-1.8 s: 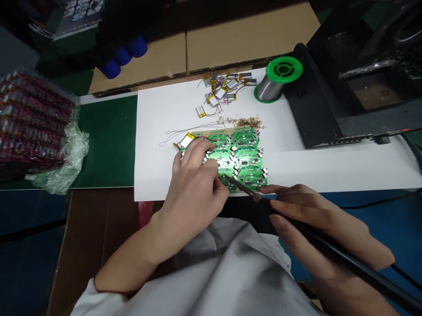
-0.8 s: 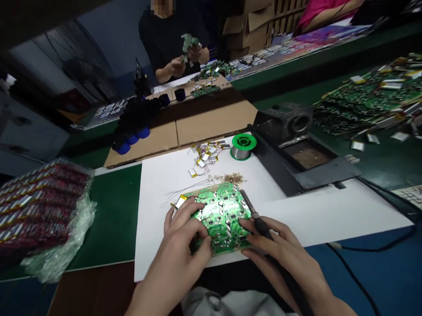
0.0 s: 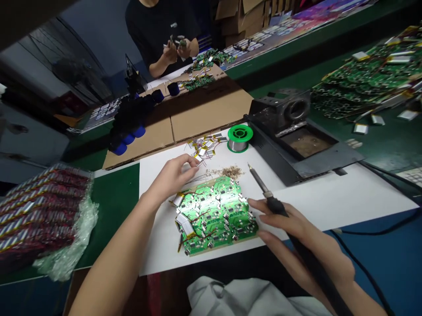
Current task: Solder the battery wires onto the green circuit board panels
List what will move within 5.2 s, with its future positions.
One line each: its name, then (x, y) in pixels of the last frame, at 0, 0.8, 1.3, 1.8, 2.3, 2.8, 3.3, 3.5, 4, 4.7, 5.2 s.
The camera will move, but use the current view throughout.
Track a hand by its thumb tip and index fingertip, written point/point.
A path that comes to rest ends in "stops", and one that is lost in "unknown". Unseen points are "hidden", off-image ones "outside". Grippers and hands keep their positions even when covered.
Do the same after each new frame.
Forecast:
black soldering iron: (290, 228) (261, 199) (259, 206) (279, 199) (285, 193) (284, 197) (311, 225) (308, 225) (300, 226) (303, 228) (300, 224)
left hand: (197, 168)/(197, 172) (212, 192)/(212, 201) (209, 196)/(215, 199) (208, 190)/(213, 196) (212, 191)/(216, 195) (213, 185)/(217, 189) (214, 188)/(218, 194) (213, 188)/(218, 194) (213, 188)/(218, 194) stops
right hand: (259, 223)/(254, 218) (225, 190)/(231, 185) (223, 195)/(227, 194) (247, 187)/(250, 171) (250, 180)/(245, 175) (251, 183)/(246, 175) (273, 212)/(270, 199) (270, 213)/(265, 201) (263, 213)/(255, 201) (265, 213)/(258, 200) (260, 208)/(252, 196)

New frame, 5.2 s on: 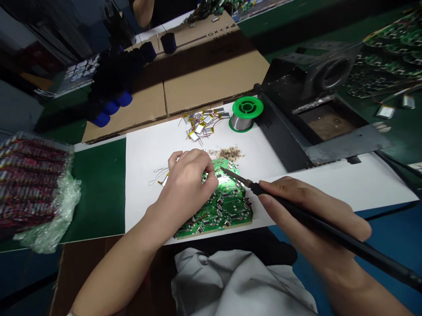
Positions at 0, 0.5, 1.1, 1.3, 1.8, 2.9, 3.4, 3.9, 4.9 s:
black soldering iron: (310, 219) (320, 221) (283, 205) (285, 203) (289, 208) (281, 215) (289, 232) (313, 238) (294, 222)
small silver battery with wires: hidden hidden hidden hidden (192, 126) (198, 183) (197, 219) (198, 224) (188, 215)
left hand: (205, 172)/(212, 178) (204, 172)/(210, 178) (202, 170)/(209, 180) (198, 151)/(206, 159) (191, 134)/(194, 134) (201, 181)/(182, 181) (227, 219)/(230, 215) (237, 220)/(237, 227) (215, 203)/(217, 212)
right hand: (260, 196)/(257, 183) (269, 195)/(268, 180) (258, 188)/(253, 183) (259, 189)/(256, 184) (259, 189)/(255, 184) (230, 195)/(239, 185) (236, 211)/(245, 202) (244, 218)/(264, 213) (244, 207)/(254, 199)

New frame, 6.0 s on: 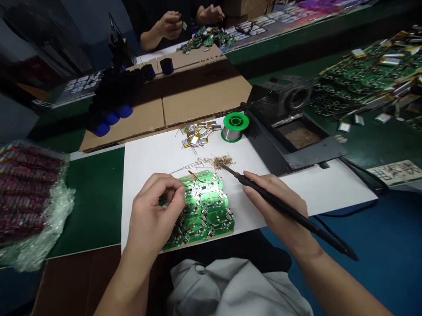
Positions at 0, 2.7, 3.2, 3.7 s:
black soldering iron: (277, 204) hidden (286, 264) (299, 243)
left hand: (178, 188)/(183, 196) (197, 201)/(201, 211) stops

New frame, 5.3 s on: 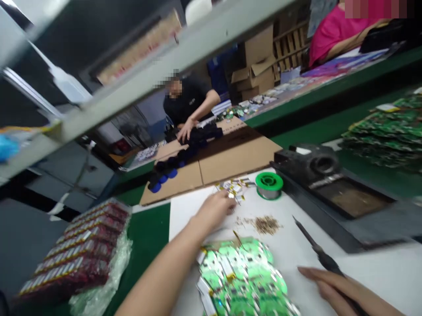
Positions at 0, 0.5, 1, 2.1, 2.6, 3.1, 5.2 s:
black soldering iron: hidden hidden (353, 300) (318, 303) (348, 296) (362, 299) outside
small silver battery with wires: (231, 195) (202, 189) (225, 270) (235, 300) hidden hidden hidden
left hand: (231, 212)/(234, 213) (213, 181)/(210, 186) (225, 254)/(221, 256) (255, 287)/(262, 295) (246, 284)/(253, 301) (249, 284)/(258, 301) (256, 301)/outside

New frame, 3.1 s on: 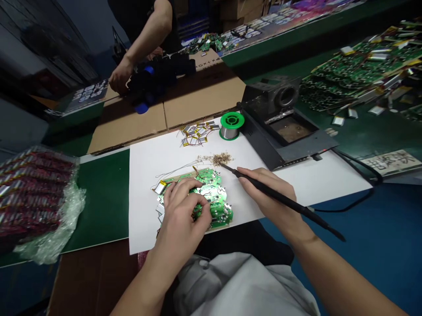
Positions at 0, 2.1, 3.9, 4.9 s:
black soldering iron: (274, 194) (287, 287) (295, 253) (267, 227)
left hand: (201, 202)/(206, 211) (204, 211)/(210, 223) (203, 212)/(210, 225) (197, 232)/(201, 186)
right hand: (241, 179)/(235, 171) (261, 260)/(245, 250) (259, 223)/(252, 218) (236, 219)/(240, 217)

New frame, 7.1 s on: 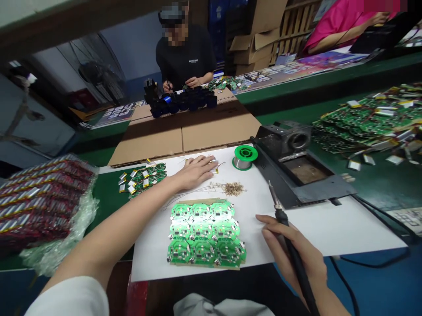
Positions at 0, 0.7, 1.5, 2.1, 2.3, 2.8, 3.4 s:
black soldering iron: (289, 241) (291, 247) (256, 256) (258, 263) (257, 264) (223, 252) (222, 246)
green circuit board panel: (206, 233) (206, 233) (206, 234) (205, 237) (200, 239) (193, 239) (193, 239)
bunch of small silver batteries: (203, 165) (193, 168) (183, 183) stops
left hand: (214, 174)/(220, 164) (223, 167)/(221, 170) (173, 216)/(173, 223) (170, 221)/(170, 225) (176, 232)/(178, 233) (188, 242)/(192, 241) (185, 239)/(189, 244)
right hand: (265, 231)/(265, 229) (264, 230)/(265, 229) (230, 255)/(232, 242) (231, 251)/(232, 241) (222, 243)/(226, 238) (195, 239)/(199, 235) (195, 243)/(198, 230)

